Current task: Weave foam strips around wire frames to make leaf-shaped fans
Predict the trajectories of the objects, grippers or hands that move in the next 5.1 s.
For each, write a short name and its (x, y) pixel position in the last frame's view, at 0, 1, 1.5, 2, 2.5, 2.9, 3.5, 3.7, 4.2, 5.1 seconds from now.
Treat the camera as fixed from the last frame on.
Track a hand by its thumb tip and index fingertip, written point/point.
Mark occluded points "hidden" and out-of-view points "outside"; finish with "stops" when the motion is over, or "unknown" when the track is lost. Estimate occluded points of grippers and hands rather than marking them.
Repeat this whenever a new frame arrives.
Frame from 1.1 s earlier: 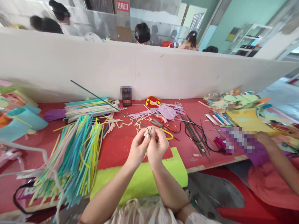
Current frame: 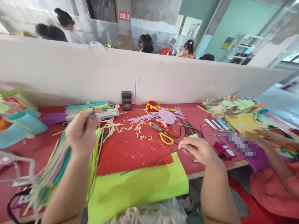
yellow foam leaf fan with wire stem: (192, 138) (176, 142) (172, 143) (170, 141) (164, 137) (166, 138) (169, 138) (170, 139) (171, 125) (174, 137)
thin dark green stem tube: hidden (146, 139) (145, 148) (145, 137) (143, 133) (140, 129) (141, 128) (142, 126) (141, 127) (152, 171)
right hand: (181, 145)/(179, 148) (152, 138)/(150, 141) (149, 149)/(148, 151) (149, 139)/(148, 141) (149, 136)/(145, 134) (148, 134)/(142, 130) (149, 132)/(143, 131) (148, 131)/(142, 129) (150, 123)/(146, 124) (148, 140)/(142, 138)

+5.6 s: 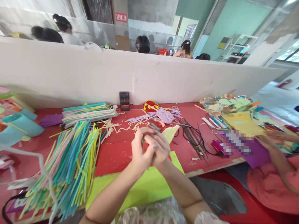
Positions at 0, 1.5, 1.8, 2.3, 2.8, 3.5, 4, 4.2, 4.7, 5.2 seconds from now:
yellow foam leaf fan with wire stem: (170, 134) (168, 136) (168, 136) (165, 140) (166, 141) (167, 142) (167, 142) (169, 143) (168, 142) (164, 137)
thin dark green stem tube: hidden hidden hidden (135, 142) (135, 141) (136, 147) (136, 146) (137, 145) (137, 141) (135, 133)
left hand: (153, 140)/(151, 132) (134, 137)/(136, 139) (129, 137)/(133, 137) (131, 144)/(132, 147) (130, 143)/(134, 147) (132, 147)/(134, 153) (133, 147)/(131, 153) (132, 146)/(132, 151) (133, 142)/(132, 147) (132, 133)/(132, 135)
right hand: (148, 139)/(142, 134) (144, 136)/(140, 139) (144, 137)/(137, 137) (140, 144)/(139, 148) (140, 145)/(137, 147) (142, 149)/(140, 153) (141, 149)/(140, 153) (140, 146)/(139, 150) (141, 143)/(138, 145) (139, 133)/(138, 136)

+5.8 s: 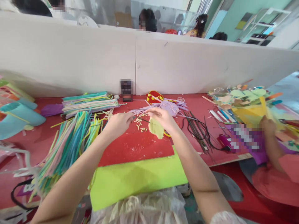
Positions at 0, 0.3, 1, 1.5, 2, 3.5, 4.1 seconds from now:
yellow foam leaf fan with wire stem: (156, 128) (158, 125) (164, 123) (164, 120) (162, 126) (162, 147) (147, 155)
thin dark green stem tube: (134, 117) (130, 125) (131, 129) (131, 126) (130, 127) (139, 117) (140, 118)
left hand: (131, 119)/(131, 122) (127, 127)/(128, 132) (127, 131)/(128, 136) (125, 130)/(126, 135) (128, 130)/(131, 132) (134, 118)/(136, 120) (132, 119)/(137, 119)
right hand: (149, 114)/(146, 114) (154, 119)/(153, 121) (159, 128)/(158, 130) (143, 125)/(140, 121) (137, 129)/(133, 127) (144, 123)/(145, 131) (145, 124)/(148, 130)

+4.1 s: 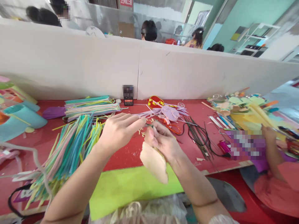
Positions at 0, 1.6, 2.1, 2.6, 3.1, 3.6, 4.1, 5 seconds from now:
yellow foam leaf fan with wire stem: (154, 161) (171, 144) (177, 166) (150, 174) (140, 123) (137, 122) (139, 125) (138, 126)
right hand: (152, 131)/(154, 136) (168, 167)/(170, 177) (179, 212)/(177, 219) (168, 144)/(163, 147) (169, 128)/(168, 127) (149, 146)/(147, 145) (152, 147)/(144, 148) (169, 123)/(171, 116)

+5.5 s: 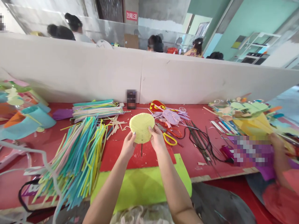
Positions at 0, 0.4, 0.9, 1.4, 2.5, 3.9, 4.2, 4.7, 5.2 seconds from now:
yellow foam leaf fan with wire stem: (142, 128) (149, 120) (141, 126) (142, 131) (120, 128) (144, 132) (138, 129) (156, 133) (146, 138)
yellow-handled scissors: (167, 136) (167, 136) (167, 136) (167, 136) (162, 131) (167, 137) stops
left hand: (136, 134)/(139, 130) (138, 133)/(142, 126) (141, 133)/(140, 128) (140, 138)/(140, 134) (118, 133)/(118, 129) (138, 137)/(144, 137) (140, 140)/(140, 136) (140, 137)/(139, 130) (140, 137)/(140, 139)
right hand: (149, 128)/(148, 123) (160, 125)/(149, 120) (153, 127)/(150, 122) (171, 122)/(173, 115) (164, 139)/(162, 137) (151, 127)/(150, 125) (152, 129)/(155, 122) (158, 132)/(157, 128) (150, 138)/(148, 134)

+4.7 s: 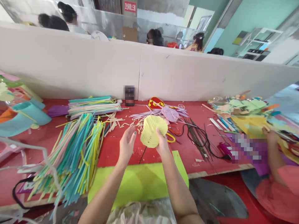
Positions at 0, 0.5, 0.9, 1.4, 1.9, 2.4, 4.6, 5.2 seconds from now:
yellow foam leaf fan with wire stem: (154, 131) (144, 136) (143, 141) (144, 145) stops
purple foam leaf fan: (170, 113) (170, 113) (170, 113) (170, 113) (170, 113) (170, 113) hidden (170, 106)
yellow-handled scissors: (169, 136) (169, 136) (169, 136) (169, 136) (163, 133) (164, 134) (176, 132) (176, 132)
left hand: (137, 134)/(136, 127) (137, 135)/(138, 136) (134, 138)/(135, 141) (139, 153)/(137, 142) (140, 155)/(139, 144) stops
right hand: (156, 129)/(156, 125) (148, 135)/(146, 131) (150, 141)/(148, 138) (164, 145)/(164, 142) (169, 140)/(169, 140) (173, 140)/(172, 139) unknown

